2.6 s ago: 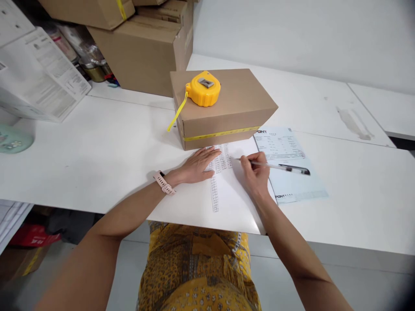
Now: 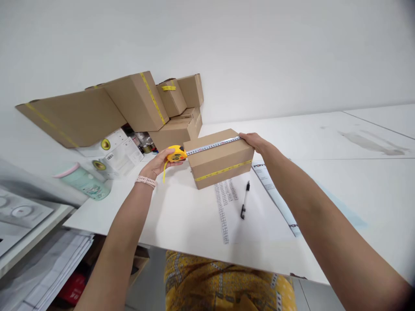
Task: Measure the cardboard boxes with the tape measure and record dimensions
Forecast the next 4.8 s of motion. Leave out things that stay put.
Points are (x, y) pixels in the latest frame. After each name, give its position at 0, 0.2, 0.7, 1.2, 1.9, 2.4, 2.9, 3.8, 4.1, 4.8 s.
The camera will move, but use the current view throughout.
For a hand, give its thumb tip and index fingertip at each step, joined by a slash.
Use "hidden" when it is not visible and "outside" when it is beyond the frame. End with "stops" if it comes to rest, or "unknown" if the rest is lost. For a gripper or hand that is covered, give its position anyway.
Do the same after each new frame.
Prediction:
yellow tape measure: (176, 155) (175, 154) (173, 153) (173, 153) (222, 192) (230, 178) (224, 181) (202, 172) (214, 191) (216, 200)
cardboard box with yellow tape stripe: (219, 159) (219, 159) (219, 159) (219, 159) (219, 159) (219, 159) (219, 159) (214, 147) stops
left hand: (177, 151)/(181, 150) (175, 149)/(181, 149) (172, 148)/(180, 150) (173, 148)/(180, 150) (218, 182)/(227, 186) (227, 163)/(230, 171) (228, 172)/(224, 174) (207, 168)/(199, 161) (221, 189)/(218, 183) (219, 198)/(217, 188)
right hand: (238, 136)/(240, 141) (238, 139)/(240, 142) (240, 138)/(239, 144) (238, 138)/(243, 142) (215, 129)/(216, 133) (213, 131)/(214, 137) unknown

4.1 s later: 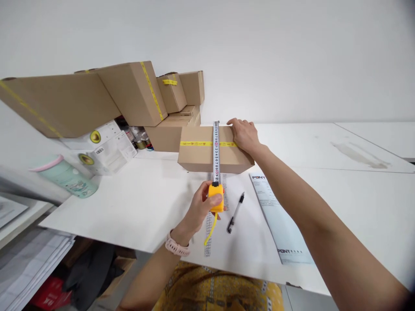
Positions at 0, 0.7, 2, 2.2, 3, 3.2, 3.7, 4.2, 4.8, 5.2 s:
yellow tape measure: (216, 197) (215, 204) (216, 281) (213, 268) (202, 156) stops
black and clear pen: (236, 213) (236, 213) (236, 213) (236, 213) (251, 212) (258, 231) (258, 225) (249, 213) (255, 210) (254, 211)
cardboard box with yellow tape stripe: (215, 149) (216, 149) (220, 167) stops
left hand: (225, 196)/(219, 188) (221, 204)/(218, 193) outside/(215, 244) (218, 294)/(202, 229) (207, 168)/(206, 155) (219, 237)/(223, 216) (232, 278)/(232, 234) (231, 279)/(230, 234) (236, 256)/(232, 228) (235, 256)/(231, 227)
right hand: (236, 128)/(228, 125) (229, 129)/(218, 125) (267, 198)/(259, 186) (245, 248)/(236, 235) (252, 215)/(252, 212) (257, 226)/(249, 221) (250, 208)/(241, 216) (224, 206)/(231, 207) (228, 206)/(237, 212) (228, 208)/(236, 213)

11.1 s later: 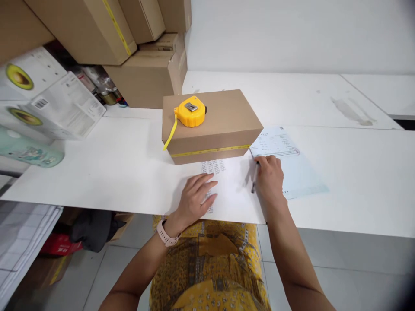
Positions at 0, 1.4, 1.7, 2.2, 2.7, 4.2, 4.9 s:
yellow tape measure: (191, 111) (165, 118) (131, 113) (142, 110) (145, 118) (162, 169) (204, 163)
black and clear pen: (255, 176) (243, 176) stops
cardboard box with yellow tape stripe: (211, 126) (211, 126) (211, 126) (211, 126) (211, 126) (211, 126) (208, 103)
left hand: (215, 193)/(218, 183) (155, 106)/(163, 109) (126, 101)/(135, 104) (136, 97)/(145, 102) (145, 122)/(156, 117) (168, 172)/(158, 158) (214, 167)/(207, 151)
right hand: (262, 166)/(253, 161) (271, 85)/(264, 107) (260, 97)/(262, 107) (241, 102)/(244, 113) (248, 85)/(255, 96) (273, 102)/(255, 103) (238, 63)/(230, 71)

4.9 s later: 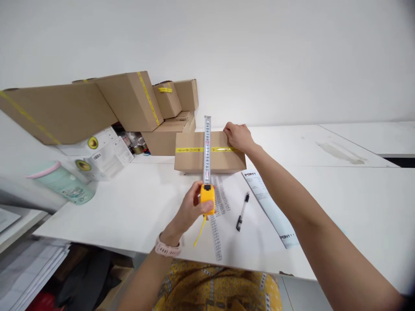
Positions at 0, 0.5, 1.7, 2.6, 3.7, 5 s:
yellow tape measure: (207, 199) (213, 203) (218, 263) hidden (194, 157) (194, 157)
black and clear pen: (243, 212) (243, 212) (243, 212) (243, 214) (260, 216) (255, 211)
cardboard box with yellow tape stripe: (211, 152) (210, 151) (209, 170) (210, 166) stops
left hand: (213, 200)/(209, 188) (218, 201)/(216, 192) (224, 292)/(221, 242) unknown
right hand: (228, 130)/(224, 134) (225, 133)/(214, 128) (231, 174)/(227, 167) (243, 202)/(250, 207) (245, 207)/(241, 207) (232, 210)/(240, 214)

